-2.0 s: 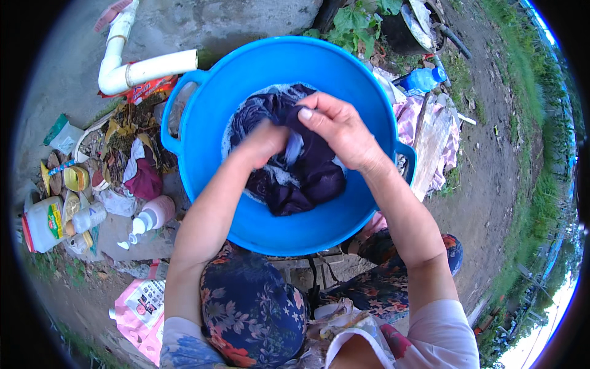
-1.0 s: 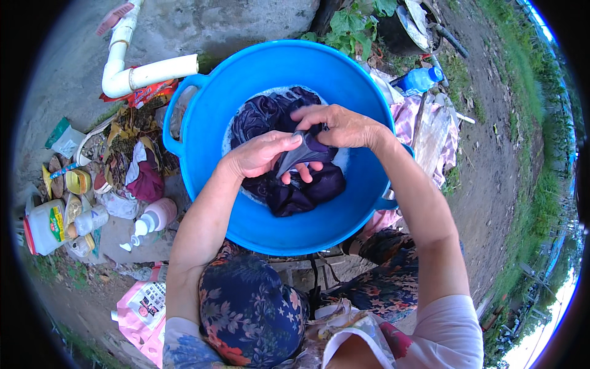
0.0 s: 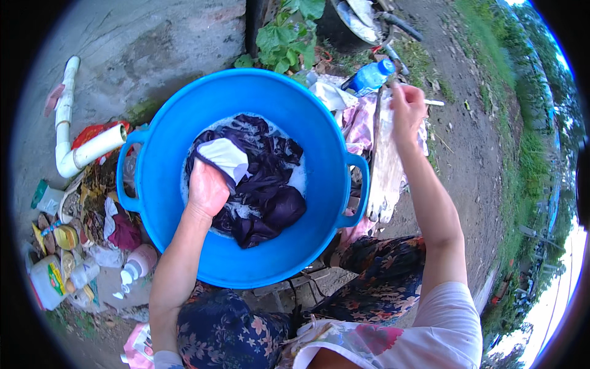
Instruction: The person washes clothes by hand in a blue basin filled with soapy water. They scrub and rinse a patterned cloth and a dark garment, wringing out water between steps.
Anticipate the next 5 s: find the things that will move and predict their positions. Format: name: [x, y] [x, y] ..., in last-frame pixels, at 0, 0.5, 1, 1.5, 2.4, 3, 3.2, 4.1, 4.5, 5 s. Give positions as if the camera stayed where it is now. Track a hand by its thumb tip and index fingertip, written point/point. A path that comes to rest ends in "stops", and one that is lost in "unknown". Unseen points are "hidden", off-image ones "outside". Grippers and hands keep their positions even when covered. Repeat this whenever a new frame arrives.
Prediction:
dark purple garment with white lining: [238, 168] [241, 165] [253, 167] [252, 174] [258, 176] [247, 170] [248, 173] [231, 168] [217, 159] [215, 164]
blue detergent bottle: [371, 77] [373, 81] [349, 105] [326, 112] [334, 126] [384, 69] [375, 85] [363, 82] stops
left hand: [207, 148]/[228, 138] [220, 153]/[233, 147] [224, 143]/[248, 139] [228, 142]/[261, 141] [233, 143]/[265, 146] [224, 166]/[241, 158] [224, 163]/[246, 161] [203, 133]/[212, 120] [239, 152]/[257, 145] [241, 157]/[258, 147]
right hand: [390, 89]/[397, 92] [364, 80]/[381, 75] [350, 121]/[325, 83] [309, 147]/[272, 128] [310, 155]/[278, 133] [376, 66]/[398, 58] [365, 81]/[382, 74] [238, 189]/[243, 187] [239, 151]/[247, 158] [248, 143]/[248, 135]

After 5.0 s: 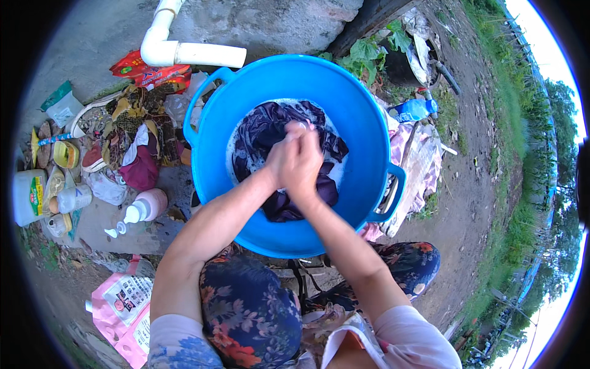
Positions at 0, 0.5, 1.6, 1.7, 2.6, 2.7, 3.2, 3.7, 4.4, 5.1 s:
dark purple garment with white lining: [275, 134] [270, 128] [283, 126] [280, 134] [290, 145] [278, 133] [284, 136] [290, 142] [299, 132] [281, 128]
left hand: [303, 136]/[316, 133] [291, 118]/[301, 107] [300, 129]/[317, 127] [303, 132]/[320, 131] [319, 147]/[329, 142] [311, 142]/[322, 145] [305, 133]/[321, 132] [306, 139]/[321, 136] [282, 107]/[295, 97] [293, 128]/[307, 123]
right hand: [315, 126]/[317, 119] [302, 144]/[305, 134] [307, 128]/[308, 124] [310, 131]/[311, 127] [334, 133]/[336, 129] [316, 138]/[317, 132] [326, 124]/[328, 119] [324, 123]/[327, 118] [324, 123]/[326, 117] [312, 125]/[313, 120]

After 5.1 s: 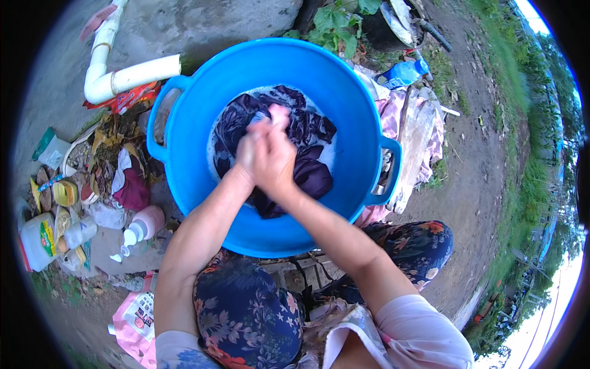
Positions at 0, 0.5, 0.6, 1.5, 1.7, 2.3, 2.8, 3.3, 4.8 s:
dark purple garment with white lining: [254, 120] [244, 127] [242, 119] [246, 119] [246, 123] [274, 128] [258, 120] [254, 125] [249, 122]
left hand: [265, 117]/[281, 108] [268, 119]/[287, 111] [255, 104]/[275, 97] [264, 119]/[275, 108] [272, 119]/[283, 109] [263, 116]/[277, 109] [262, 115]/[278, 111] [271, 123]/[277, 114] [260, 117]/[278, 112]
right hand: [286, 110]/[286, 104] [270, 123]/[270, 116] [276, 123]/[276, 116] [277, 116]/[276, 105] [283, 112]/[282, 107] [263, 124]/[265, 110] [282, 106]/[287, 98] [279, 114]/[276, 112] [281, 107]/[278, 104]

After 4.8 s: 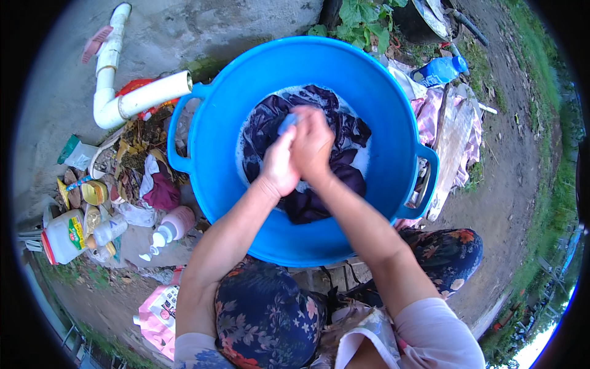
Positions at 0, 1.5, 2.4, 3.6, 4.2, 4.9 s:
dark purple garment with white lining: [277, 127] [321, 128] [277, 124] [308, 129] [275, 129] [280, 113]
left hand: [288, 122]/[307, 116] [301, 113]/[320, 139] [284, 125]/[306, 120] [289, 97]/[309, 99] [305, 130]/[308, 126] [301, 116]/[310, 109]
right hand: [310, 111]/[307, 108] [344, 95]/[347, 100] [290, 124]/[296, 103] [340, 105]/[327, 105] [294, 115]/[300, 99] [311, 99]/[288, 116]

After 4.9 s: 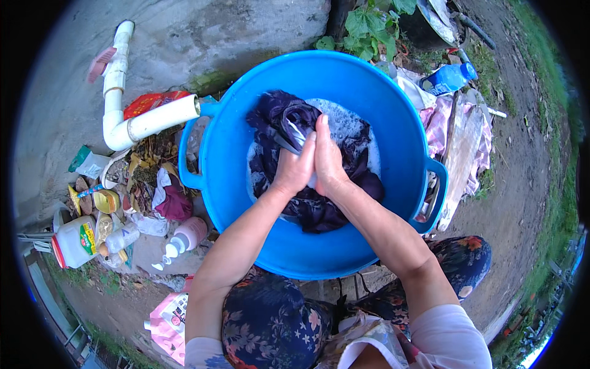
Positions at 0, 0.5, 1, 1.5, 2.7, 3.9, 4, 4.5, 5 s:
dark purple garment with white lining: [290, 129] [301, 155] [310, 146] [315, 156] [320, 153] [325, 166] [327, 165] [285, 169] [323, 155]
left hand: [311, 133]/[320, 124] [276, 126]/[296, 129] [292, 127]/[308, 127] [310, 163]/[308, 150] [302, 142]/[296, 142] [314, 172]/[309, 158] [317, 175]/[312, 162] [297, 185]/[293, 163] [315, 164]/[305, 151]
right hand: [320, 116]/[298, 131] [278, 155]/[278, 148] [314, 113]/[314, 111] [328, 92]/[326, 95] [345, 117]/[347, 114] [339, 144]/[346, 148] [347, 137]/[357, 138] [283, 177]/[295, 162] [327, 108]/[327, 109]

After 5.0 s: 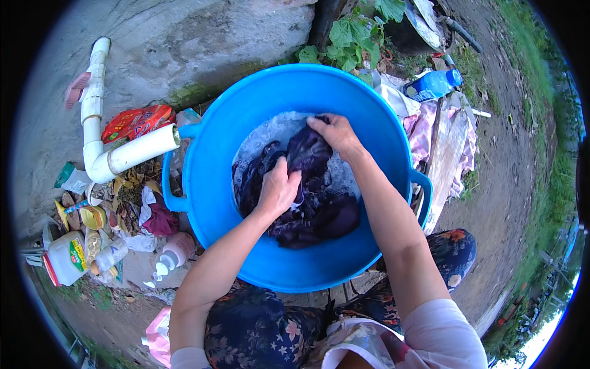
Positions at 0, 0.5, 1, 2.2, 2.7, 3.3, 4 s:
dark purple garment with white lining: [306, 166] [267, 177] [268, 176] [267, 181] [267, 178] [299, 164] [288, 164]
left hand: [299, 176]/[288, 163] [300, 206]/[292, 174] [305, 203]/[295, 170] [299, 191]/[296, 173] [297, 192]/[291, 176] [296, 164]/[286, 147] [301, 195]/[296, 173]
right hand: [309, 119]/[310, 119] [275, 160]/[286, 152] [281, 151]/[286, 153] [277, 157]/[286, 154] [281, 151]/[288, 150] [301, 113]/[301, 116] [290, 138]/[297, 131]

